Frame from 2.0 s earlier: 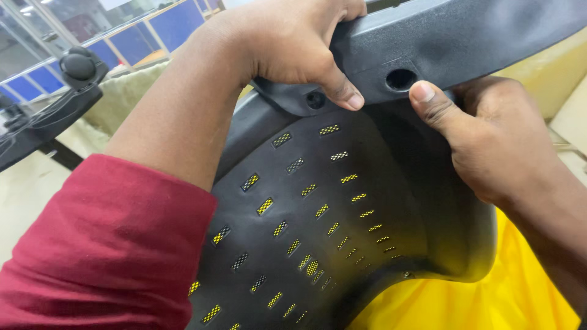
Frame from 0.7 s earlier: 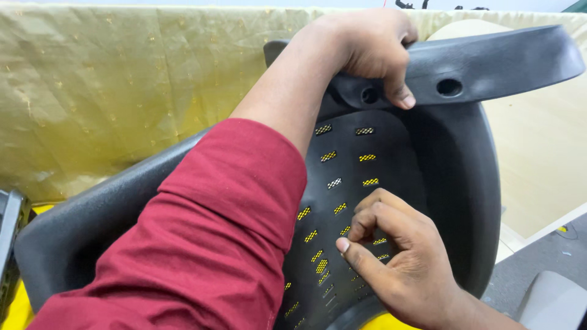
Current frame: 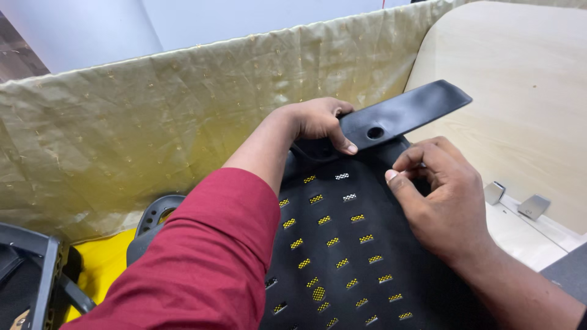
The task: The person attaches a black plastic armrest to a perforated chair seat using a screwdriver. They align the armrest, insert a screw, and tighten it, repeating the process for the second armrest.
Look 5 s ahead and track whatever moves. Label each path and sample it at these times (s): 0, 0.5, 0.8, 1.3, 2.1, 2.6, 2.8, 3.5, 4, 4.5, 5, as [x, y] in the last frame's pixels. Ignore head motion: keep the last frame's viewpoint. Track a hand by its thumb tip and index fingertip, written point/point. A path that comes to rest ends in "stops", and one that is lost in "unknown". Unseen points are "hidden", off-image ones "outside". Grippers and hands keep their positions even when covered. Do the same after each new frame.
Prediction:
black plastic armrest: [385, 119] [359, 131] [356, 133] [341, 142] [324, 148] [309, 169] [258, 226] stops
black perforated chair seat: [321, 275] [313, 273] [315, 262] [309, 255] [301, 251] [290, 276] stops
left hand: [352, 154]/[359, 126] [335, 158]/[339, 133] [333, 157]/[328, 127] [324, 161]/[314, 134] [289, 163]/[273, 144] [261, 202]/[253, 175] [236, 220]/[230, 199] outside outside outside [104, 309]/[110, 297]
right hand: [395, 172]/[402, 171] [354, 168]/[378, 141] [352, 166]/[365, 146] [336, 159]/[340, 149] [304, 189]/[315, 164] [263, 221]/[273, 221] [237, 243]/[248, 240] [146, 296]/[154, 292] [121, 320]/[126, 312] [121, 317]/[123, 314] [125, 311]/[125, 309]

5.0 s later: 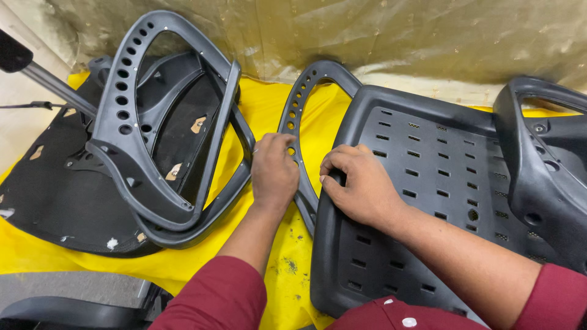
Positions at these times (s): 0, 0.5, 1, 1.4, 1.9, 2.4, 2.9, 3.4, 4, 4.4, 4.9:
black plastic armrest: [541, 170] [541, 170] [541, 170] [541, 170] [541, 170] [583, 209] [581, 198] outside outside outside outside
small metal screw: hidden hidden hidden [365, 100] [533, 185] outside outside outside outside outside hidden
left hand: [286, 151]/[292, 139] [315, 162]/[304, 156] [314, 155]/[309, 151] [358, 88]/[354, 84] [518, 181]/[520, 182] [549, 232]/[531, 234] [555, 240]/[525, 223] outside/[560, 232] [573, 237]/outside [571, 243]/[578, 246] [577, 247]/[577, 239]
right hand: [327, 180]/[325, 175] [328, 181]/[329, 176] [346, 176]/[344, 172] [414, 162]/[412, 145] [562, 189]/[549, 182] outside outside outside outside outside outside

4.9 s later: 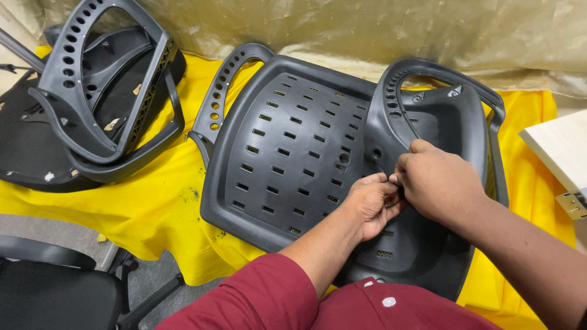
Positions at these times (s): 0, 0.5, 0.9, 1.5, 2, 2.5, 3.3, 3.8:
black plastic armrest: [422, 133] [422, 132] [419, 131] [421, 126] [423, 135] [423, 127] [457, 113] [462, 90]
black perforated chair seat: [341, 165] [341, 165] [341, 165] [341, 165] [341, 165] [341, 165] [341, 165] [343, 144]
left hand: [399, 187]/[398, 179] [396, 185]/[377, 168] [395, 177]/[393, 165] [393, 176]/[389, 167] [392, 171]/[399, 173] [393, 162]/[403, 169] [342, 107]/[335, 99] [370, 82]/[369, 62]
right hand: [399, 177]/[405, 178] [400, 179]/[404, 173] [404, 177]/[408, 173] [405, 185]/[408, 160] [409, 186]/[419, 138] [399, 180]/[425, 125] [446, 130]/[463, 83] [447, 83]/[442, 47]

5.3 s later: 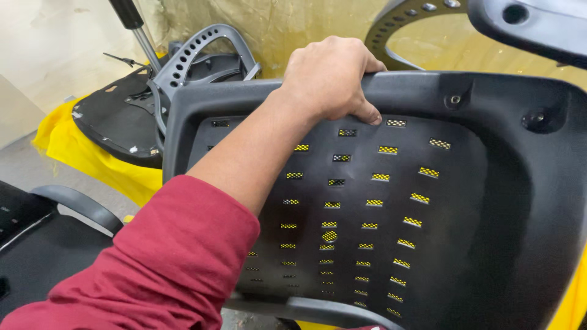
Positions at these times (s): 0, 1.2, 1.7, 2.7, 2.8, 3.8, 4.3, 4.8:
black plastic armrest: [532, 23] outside outside outside outside outside outside outside
black perforated chair seat: [330, 220] [307, 142] [302, 145] [300, 154] stops
left hand: [374, 125]/[384, 68] [346, 35]/outside outside outside outside [397, 25]/outside stops
right hand: [543, 80]/[511, 42] outside outside outside outside outside outside outside

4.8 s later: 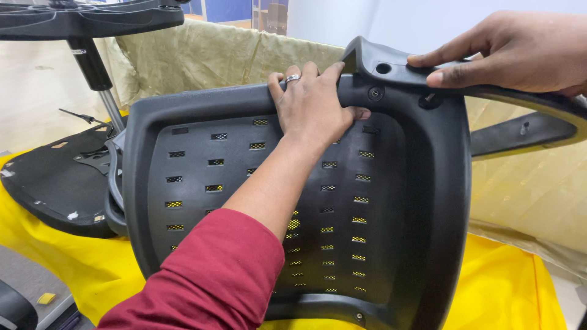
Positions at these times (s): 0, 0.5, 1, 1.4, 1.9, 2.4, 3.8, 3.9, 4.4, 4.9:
black plastic armrest: [463, 81] [431, 95] [445, 107] [448, 108] [459, 113] [459, 116] [458, 108] [456, 106] [464, 102] [456, 105]
black perforated chair seat: [295, 213] [293, 222] [292, 230] [289, 235] [293, 243] [302, 251] [298, 244] [297, 244] [304, 238] [306, 242]
small metal screw: [430, 97] [447, 106] [457, 123] [453, 131] [453, 137] [450, 136] [444, 137] [440, 136] [444, 128] [441, 129]
left hand: [369, 116]/[338, 64] [371, 122]/[322, 55] [406, 146]/[396, 52] [418, 145]/[412, 82] [422, 149]/[405, 86] [418, 151]/[393, 86] [407, 150]/[413, 80] [408, 150]/[417, 77] [407, 145]/[415, 78] [405, 147]/[419, 64]
right hand: [433, 87]/[423, 69] [439, 127]/[414, 86] [442, 143]/[422, 79] [441, 153]/[430, 52] [452, 161]/[501, 95] [475, 161]/[456, 129] [457, 144]/[459, 108] [453, 142]/[457, 112] [446, 138]/[449, 122] [436, 138]/[448, 119]

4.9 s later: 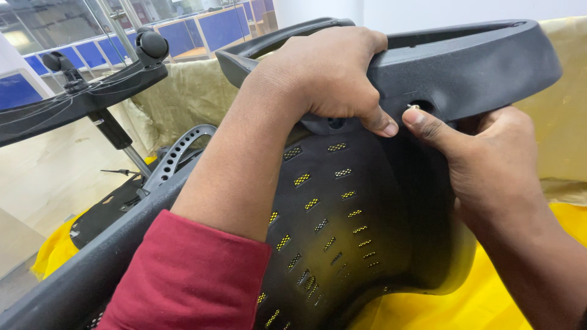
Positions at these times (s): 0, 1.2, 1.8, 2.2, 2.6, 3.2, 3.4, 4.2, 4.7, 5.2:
black plastic armrest: [422, 78] [430, 77] [430, 80] [427, 82] [425, 82] [432, 88] [431, 87] [395, 100] [401, 111] [392, 116]
black perforated chair seat: [310, 255] [319, 264] [332, 268] [331, 266] [330, 267] [322, 270] [323, 270] [303, 265] [304, 262] [305, 271]
small metal screw: [413, 108] [418, 106] [419, 106] [412, 111] [413, 114] [408, 117] [404, 121] [375, 132] [385, 142] [385, 148]
left hand: [383, 136]/[377, 46] [382, 140]/[380, 58] [332, 133]/[376, 51] [330, 128]/[377, 44] [330, 129]/[381, 49] [377, 141]/[379, 54] [375, 142]/[376, 55] [354, 151]/[357, 73] [360, 159]/[367, 93] [362, 166]/[367, 93]
right hand: [408, 119]/[419, 94] [427, 113]/[435, 90] [431, 115]/[436, 91] [422, 119]/[432, 97] [421, 122]/[431, 100] [415, 125]/[424, 104] [410, 127]/[421, 106] [416, 138]/[399, 122] [380, 220]/[370, 218] [343, 212]/[327, 213]

